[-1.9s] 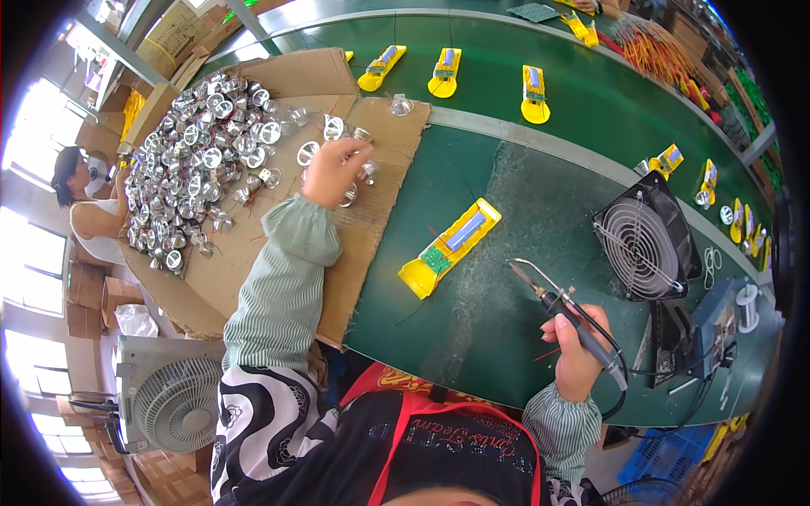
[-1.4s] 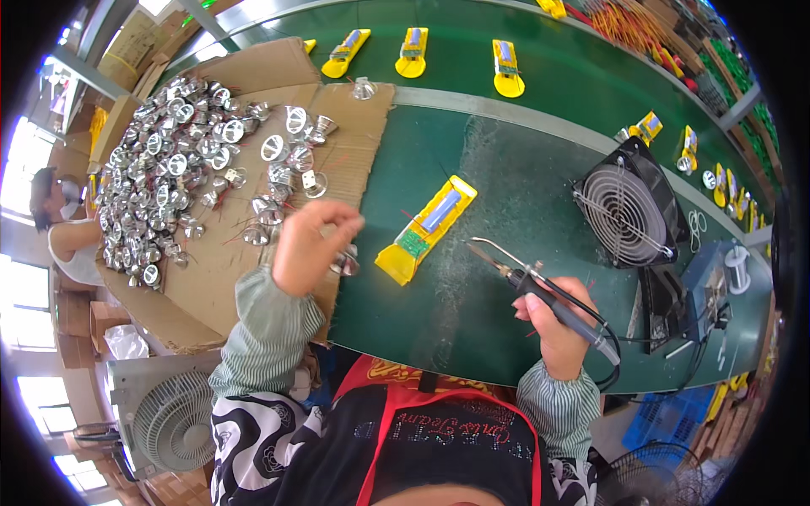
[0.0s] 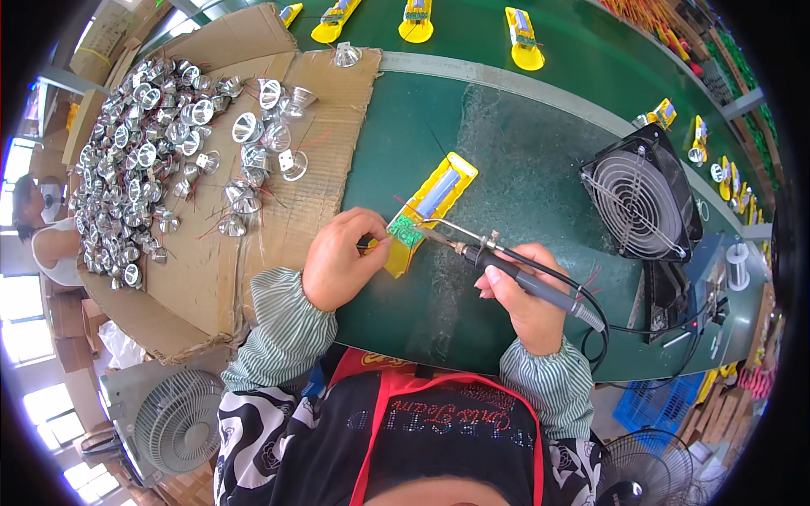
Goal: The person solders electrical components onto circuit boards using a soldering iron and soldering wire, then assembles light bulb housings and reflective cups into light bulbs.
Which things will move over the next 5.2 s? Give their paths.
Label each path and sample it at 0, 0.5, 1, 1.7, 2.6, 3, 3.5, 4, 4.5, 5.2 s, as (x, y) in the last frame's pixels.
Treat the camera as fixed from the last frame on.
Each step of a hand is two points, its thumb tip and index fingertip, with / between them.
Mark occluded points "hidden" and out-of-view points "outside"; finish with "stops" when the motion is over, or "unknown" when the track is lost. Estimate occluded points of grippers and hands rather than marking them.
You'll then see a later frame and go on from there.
soldering iron: (519, 277) (527, 289) (519, 283) (504, 277) (566, 293) (576, 295) (581, 290) (588, 294) (578, 291) (566, 293)
yellow housing with circuit board: (425, 213) (425, 213) (425, 213) (425, 213) (455, 199) (608, 100) (661, 100) stops
yellow housing with circuit board: (523, 39) (523, 39) (523, 39) (523, 39) (523, 39) (523, 39) (561, 37) (434, 187) (418, 214) (418, 214)
silver reflector cup with wires: (363, 247) (365, 251) (365, 271) hidden hidden hidden (645, 108) stops
silver reflector cup with wires: (346, 56) (346, 56) (346, 56) (346, 56) (346, 56) (346, 56) (346, 56) (346, 56) (346, 56) (335, 114)
left hand: (385, 244)/(377, 240) (385, 243)/(377, 239) (374, 240)/(368, 230) (386, 250)/(383, 243) (407, 256)/(401, 222) (586, 114)/(574, 102) (554, 88)/(550, 74) (408, 273)/(423, 248) (325, 44)/(308, 63) (352, 95)/(344, 104)
right hand: (491, 270)/(498, 259) (499, 284)/(506, 272) (493, 280)/(500, 268) (475, 277)/(482, 264) (542, 287)/(548, 276) (556, 284)/(560, 276) (563, 279)/(568, 271) (569, 284)/(574, 273) (554, 279)/(559, 268) (543, 281)/(549, 272)

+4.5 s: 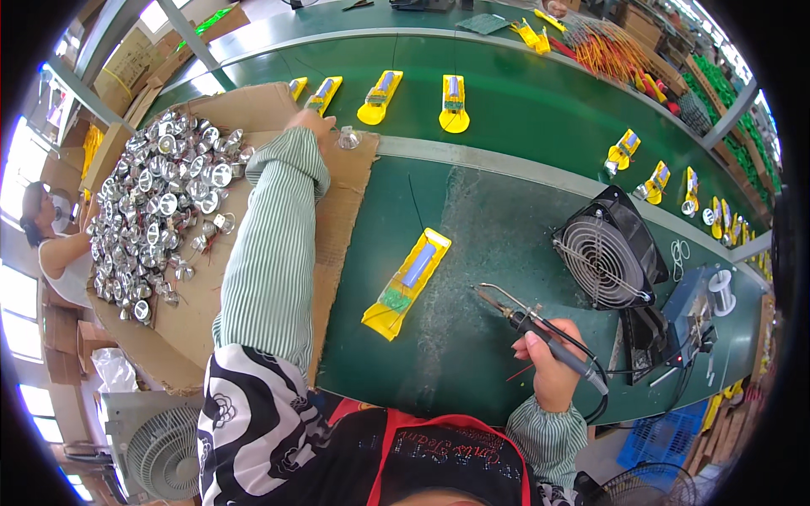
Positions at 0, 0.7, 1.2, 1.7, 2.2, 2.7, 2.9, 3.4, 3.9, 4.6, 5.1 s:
soldering iron: (554, 344) (543, 347) (514, 352) (497, 341) (491, 339) (502, 339) (506, 341) (511, 343) (488, 335) (491, 335) (531, 341)
silver reflector cup with wires: (348, 138) (345, 194) hidden hidden hidden hidden hidden (372, 300) hidden hidden hidden
left hand: (336, 120)/(321, 137) (359, 177)/(352, 184) (367, 301)/(365, 294) (382, 317)/(383, 307) (382, 317)/(384, 306) (384, 317)/(385, 307) (382, 318)/(384, 306) (363, 316)/(362, 306) (385, 314)/(381, 310) unknown
right hand: (531, 336)/(537, 326) (521, 338)/(527, 330) (486, 346)/(493, 335) (468, 336)/(473, 326) (461, 337)/(468, 327) (478, 336)/(485, 325) (480, 338)/(487, 328) (485, 339)/(491, 329) (460, 334)/(467, 323) (464, 334)/(471, 322) (505, 335)/(511, 325)

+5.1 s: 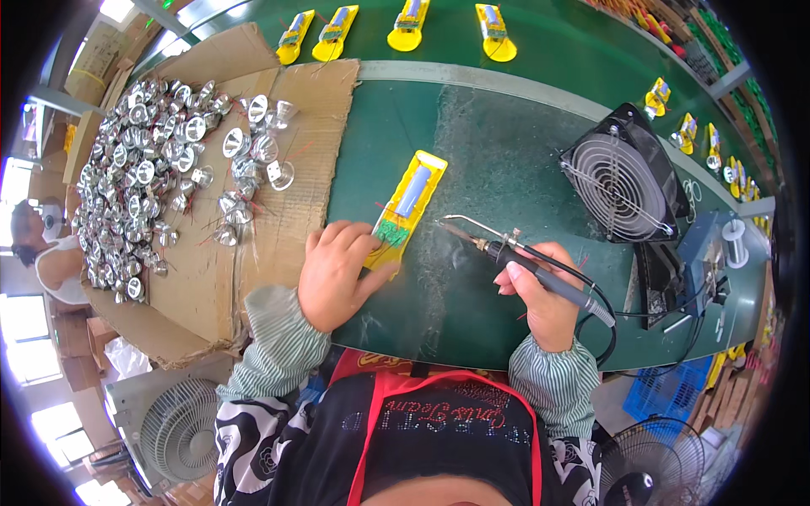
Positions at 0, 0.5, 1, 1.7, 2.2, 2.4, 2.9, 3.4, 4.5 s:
soldering iron: (539, 275) (569, 284) (570, 275) (582, 286) (559, 295) (546, 291) (508, 279) hidden (510, 280)
yellow housing with circuit board: (405, 213) (518, 124) (631, 76) stops
yellow housing with circuit board: (495, 33) (495, 33) (490, 24) (412, 206) (407, 216) stops
silver reflector cup with wires: (280, 175) (280, 175) (280, 175) (280, 175) (320, 229) (339, 254) (364, 264) (365, 266) hidden
left hand: (384, 266)/(373, 252) (473, 169)/(466, 140) (525, 56)/(522, 34) (395, 278)/(404, 253) (308, 165)/(301, 163) (340, 214)/(335, 208) (377, 260)/(369, 260) (379, 260)/(372, 260) (363, 249)/(360, 242)
right hand: (510, 267)/(516, 257) (543, 270)/(546, 261) (547, 264)/(552, 255) (554, 271)/(562, 259) (525, 281)/(532, 269) (515, 281)/(522, 268) (473, 276)/(478, 264) unknown

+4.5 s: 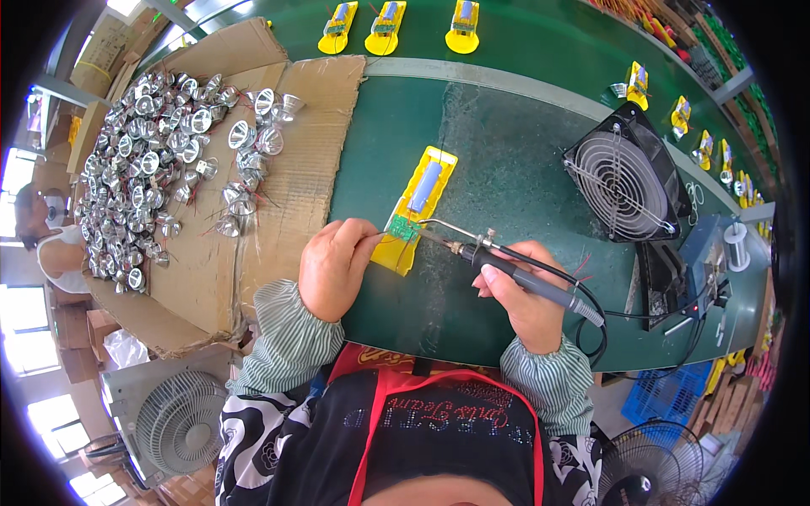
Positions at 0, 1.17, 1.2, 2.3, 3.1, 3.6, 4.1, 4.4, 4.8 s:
soldering iron: (519, 276) (508, 268) (512, 268) (575, 278) (582, 279) (566, 286) (561, 286) (545, 280) (516, 274)
yellow housing with circuit board: (415, 210) (415, 210) (415, 210) (577, 61) (606, 55) stops
yellow housing with circuit board: (463, 25) (463, 25) (463, 25) (463, 25) (439, 152) (418, 211) stops
left hand: (372, 241)/(370, 233) (385, 241)/(379, 238) (385, 240)/(379, 238) (560, 106)/(556, 72) (421, 221)/(444, 187) (273, 137)/(262, 130) (230, 137)/(236, 137) (345, 216)/(340, 221) (383, 242)/(378, 238)
right hand: (488, 271)/(495, 259) (471, 267)/(478, 253) (476, 266)/(483, 253) (547, 262)/(553, 253) (558, 262)/(563, 255) (538, 272)/(545, 261) (531, 274)/(539, 261) (516, 272)/(524, 258) (485, 271)/(491, 258)

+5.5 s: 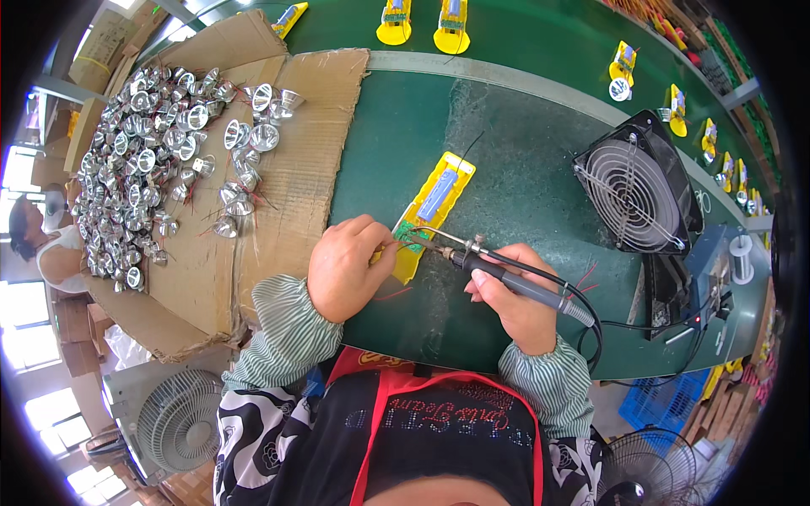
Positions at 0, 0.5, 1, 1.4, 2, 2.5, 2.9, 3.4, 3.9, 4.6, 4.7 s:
soldering iron: (511, 280) (534, 285) (549, 292) (554, 295) (530, 288) (517, 284) (523, 284) (544, 290) (573, 291) (582, 287) (584, 288)
yellow housing with circuit board: (428, 215) (428, 215) (428, 215) (428, 215) (428, 215) (428, 215) (428, 215) (428, 215) (473, 168) (641, 71) (641, 71)
yellow housing with circuit board: (452, 25) (452, 25) (452, 25) (452, 25) (452, 25) (452, 25) (452, 25) (452, 25) (452, 25) (497, 21) (498, 20)
left hand: (389, 247)/(383, 246) (389, 247)/(383, 245) (394, 314)/(393, 295) (398, 305)/(401, 294) (393, 249)/(387, 248) (390, 254)/(386, 253) (391, 251)/(385, 251) (389, 255)/(384, 253) (437, 230)/(440, 191) (502, 66)/(500, 54) (502, 66)/(503, 53)
right hand: (477, 277)/(484, 264) (503, 277)/(508, 267) (520, 284)/(524, 272) (524, 286)/(528, 274) (497, 282)/(504, 269) (485, 281)/(491, 268) (489, 282)/(495, 267) (515, 282)/(520, 271) (548, 279)/(553, 270) (556, 268)/(561, 261) (558, 268)/(563, 261)

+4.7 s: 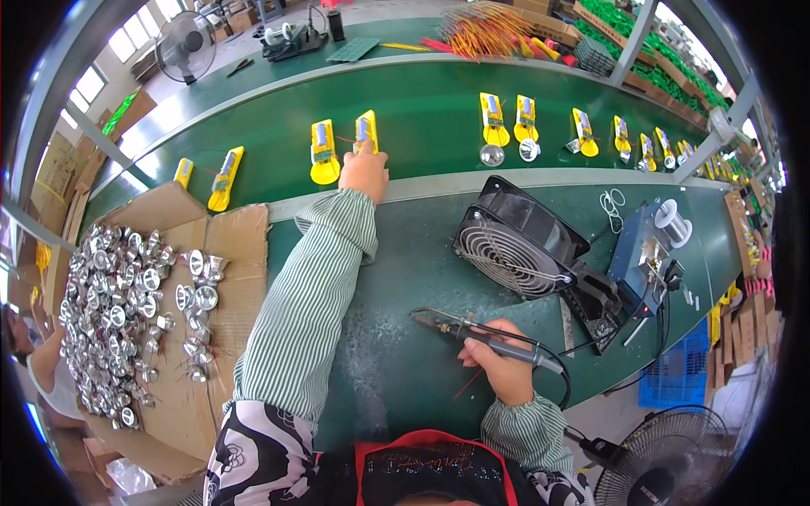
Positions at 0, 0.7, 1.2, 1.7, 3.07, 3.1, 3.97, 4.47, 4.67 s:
soldering iron: (501, 348) (506, 359) (488, 367) (468, 373) (423, 372) (423, 372) (433, 374) (425, 373) (422, 372)
yellow housing with circuit board: (367, 134) (337, 314) (342, 336) stops
silver reflector cup with wires: hidden hidden hidden (237, 371) (311, 379) (311, 379) (313, 381) hidden hidden
left hand: (384, 174)/(382, 161) (342, 367)/(344, 354) (209, 351)/(210, 343) (233, 341)/(234, 336) (322, 375)/(315, 376) stops
right hand: (469, 342)/(474, 334) (479, 356)/(484, 346) (458, 363)/(463, 352) (437, 374)/(440, 360) (395, 379)/(397, 366) stops

